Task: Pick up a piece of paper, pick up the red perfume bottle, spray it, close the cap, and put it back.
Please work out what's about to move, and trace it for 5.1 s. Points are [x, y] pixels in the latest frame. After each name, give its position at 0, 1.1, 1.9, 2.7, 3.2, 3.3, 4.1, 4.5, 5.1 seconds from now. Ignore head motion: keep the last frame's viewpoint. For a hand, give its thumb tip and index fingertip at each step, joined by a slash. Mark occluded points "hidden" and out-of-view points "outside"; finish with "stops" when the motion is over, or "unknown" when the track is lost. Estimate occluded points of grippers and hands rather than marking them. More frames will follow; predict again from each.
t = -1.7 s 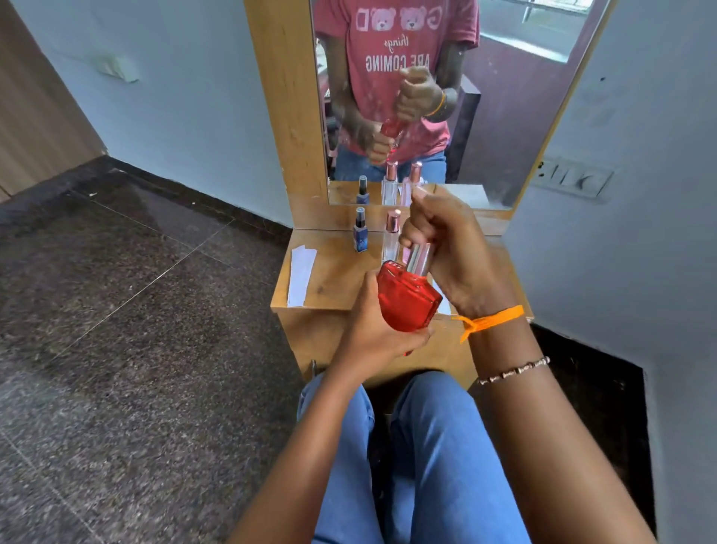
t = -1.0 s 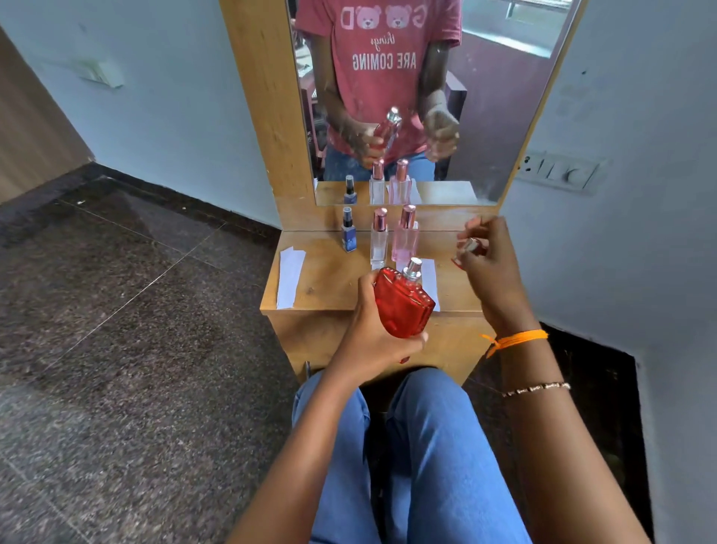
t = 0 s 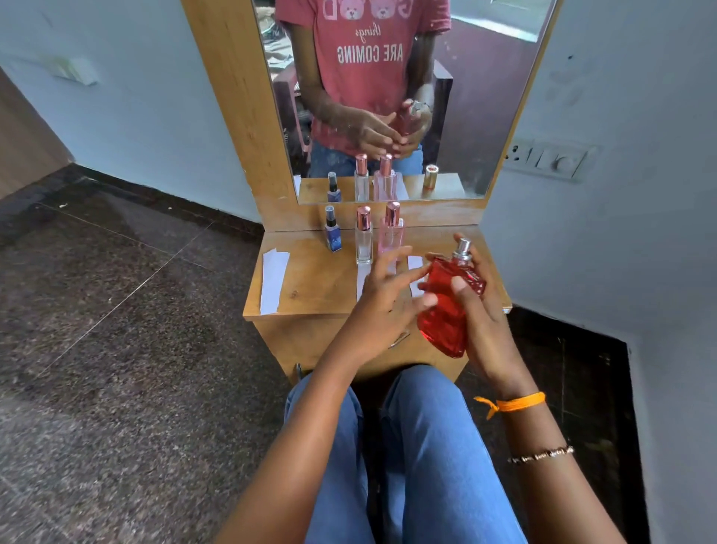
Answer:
red perfume bottle: [448, 303] [467, 308] [464, 314] [473, 316] [452, 295] [454, 295] [478, 293] stops
white paper strip: [416, 276] [425, 304] [430, 280] [418, 288] [418, 303] [417, 304] [421, 292] [427, 279] [426, 271]
left hand: [434, 297]/[430, 263] [413, 290]/[415, 269] [414, 282]/[416, 266] [411, 275]/[410, 266] [421, 286]/[423, 265] [422, 287]/[424, 266] [421, 280]/[410, 273] [421, 272]/[417, 269] [424, 285]/[417, 266]
right hand: [449, 277]/[455, 237] [468, 278]/[476, 236] [473, 282]/[473, 247] [459, 299]/[474, 247] [424, 293]/[431, 247] [428, 293]/[433, 248] [458, 297]/[460, 245] [453, 295]/[459, 245] [454, 292]/[461, 247]

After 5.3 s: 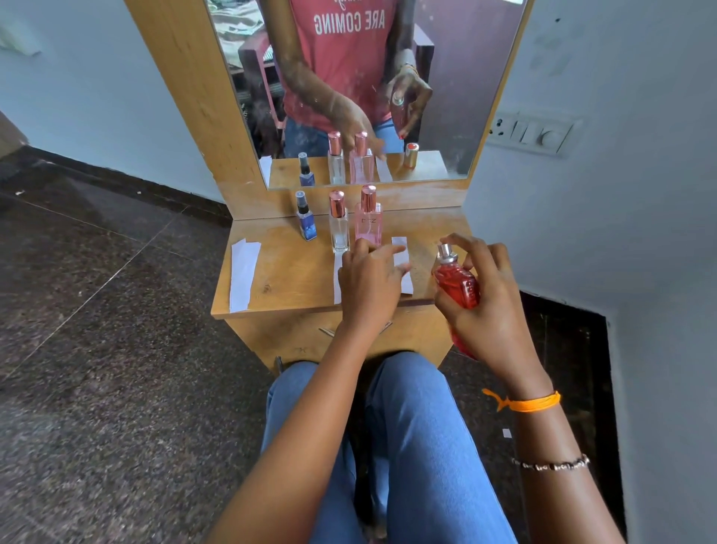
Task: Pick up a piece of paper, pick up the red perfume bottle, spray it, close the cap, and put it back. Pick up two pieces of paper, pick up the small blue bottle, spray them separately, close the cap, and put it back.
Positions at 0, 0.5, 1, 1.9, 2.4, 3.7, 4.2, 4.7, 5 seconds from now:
red perfume bottle: [458, 288] [418, 292] [398, 293] [409, 291] [417, 293] [408, 215] stops
silver perfume cap with red top: hidden hidden [453, 232] [433, 246] [434, 235] [416, 172] [410, 175] stops
left hand: [407, 260]/[400, 241] [427, 295]/[420, 270] [399, 293]/[397, 272] [414, 291]/[402, 266] [411, 288]/[417, 265] [355, 265]/[361, 252] [358, 267]/[363, 254] [272, 291]/[283, 269] [238, 296]/[228, 276]
right hand: [432, 285]/[444, 236] [467, 238]/[447, 220] [443, 238]/[444, 216] [428, 244]/[421, 222] [432, 234]/[417, 208] [398, 211]/[416, 207] [399, 215]/[427, 214] [296, 266]/[294, 275] [250, 264]/[254, 267]

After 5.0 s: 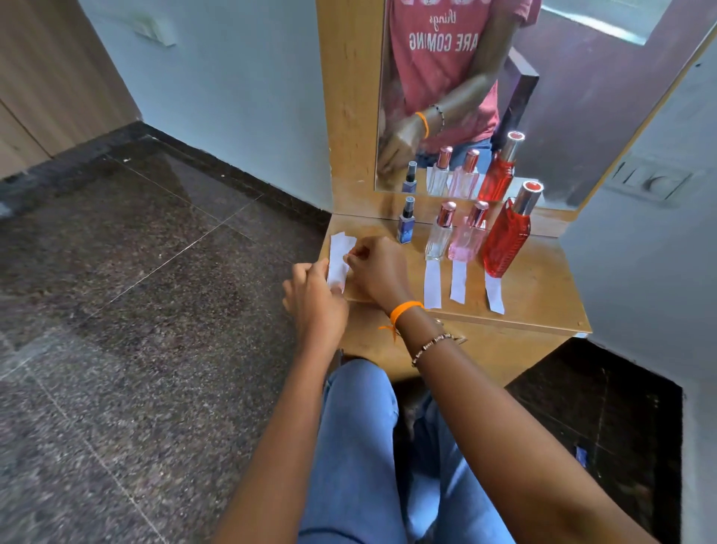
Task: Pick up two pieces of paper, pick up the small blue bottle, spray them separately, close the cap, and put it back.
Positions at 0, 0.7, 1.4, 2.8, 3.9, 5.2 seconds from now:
long white paper strip: [339, 258] [339, 262] [373, 265] [436, 295] [535, 292] [561, 308]
small blue spray bottle: [406, 224] [406, 224] [406, 224] [467, 255] [591, 265] [535, 296]
small clear plastic cap: [410, 202] [410, 202] [410, 202] [476, 237] [621, 246] [542, 286]
left hand: [336, 283]/[329, 262] [334, 287]/[328, 262] [352, 260]/[351, 247] [426, 290]/[437, 281] [521, 291]/[521, 285] [534, 285]/[547, 309]
right hand: [349, 255]/[351, 259] [334, 251]/[338, 260] [376, 255]/[379, 274] [459, 280]/[449, 271] [582, 283]/[575, 273] [541, 273]/[535, 278]

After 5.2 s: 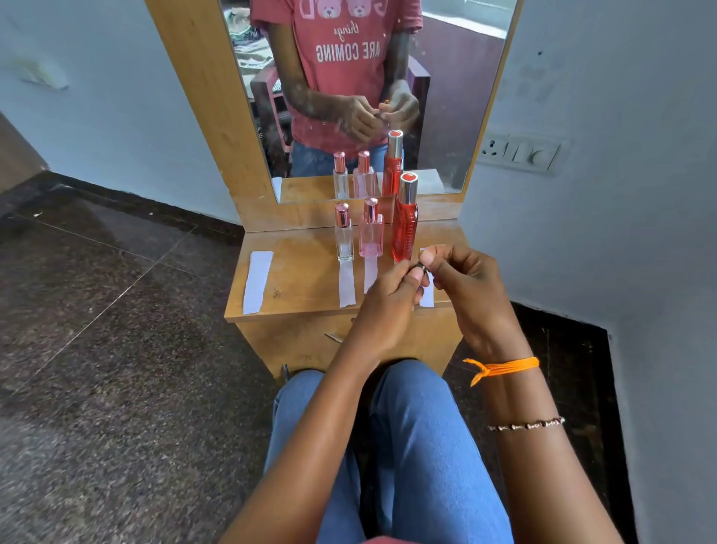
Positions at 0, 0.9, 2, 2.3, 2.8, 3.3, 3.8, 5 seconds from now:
long white paper strip: [428, 288] [428, 288] [437, 282] [438, 281] [431, 281] [415, 292] [417, 301] [416, 309]
small blue spray bottle: [420, 275] [415, 297] [475, 258] [473, 258] [473, 256] [452, 262] [439, 284] [440, 288]
left hand: [418, 265]/[431, 285] [422, 284]/[429, 270] [430, 285]/[424, 271] [426, 287]/[425, 262] [426, 284]/[421, 254] [406, 274]/[410, 277] [407, 277]/[409, 264] [410, 285]/[410, 272]
right hand: [422, 253]/[417, 259] [459, 285]/[460, 266] [457, 273]/[485, 237] [455, 274]/[482, 237] [461, 270]/[477, 227] [440, 261]/[451, 214] [419, 288]/[418, 246] [431, 291]/[417, 257]

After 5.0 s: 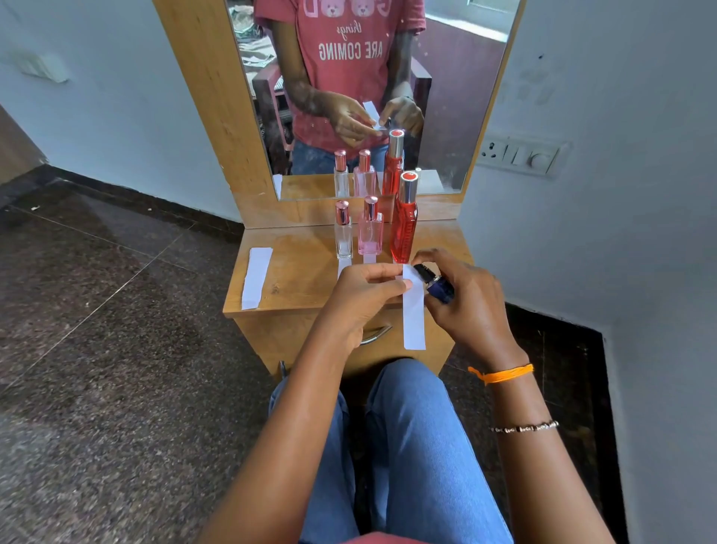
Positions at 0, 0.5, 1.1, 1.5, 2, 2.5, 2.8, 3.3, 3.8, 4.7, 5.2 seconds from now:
long white paper strip: [413, 306] [421, 300] [433, 283] [435, 283] [436, 265] [432, 258] stops
small blue spray bottle: [438, 286] [480, 273] [480, 279] [478, 281] [487, 274] [457, 278] [431, 281] [431, 284] [441, 280] [430, 232] [429, 234]
small clear plastic cap: hidden hidden [453, 280] [455, 278] [459, 269] [434, 277] [415, 243] [422, 262] [435, 263] [437, 212] [434, 215]
left hand: [408, 283]/[409, 270] [416, 279]/[408, 274] [415, 275]/[422, 277] [434, 294]/[428, 274] [431, 280]/[427, 256] [431, 273]/[437, 271] [414, 236]/[418, 241] [424, 246]/[424, 253] [389, 243]/[415, 254] [408, 275]/[412, 275] [401, 279]/[410, 277]
right hand: [428, 290]/[416, 255] [458, 269]/[467, 247] [450, 279]/[479, 254] [452, 280]/[479, 256] [459, 268]/[485, 246] [427, 283]/[452, 244] [411, 282]/[424, 242] [415, 282]/[426, 242] [412, 269]/[427, 257] [431, 236]/[442, 200] [426, 244]/[447, 205]

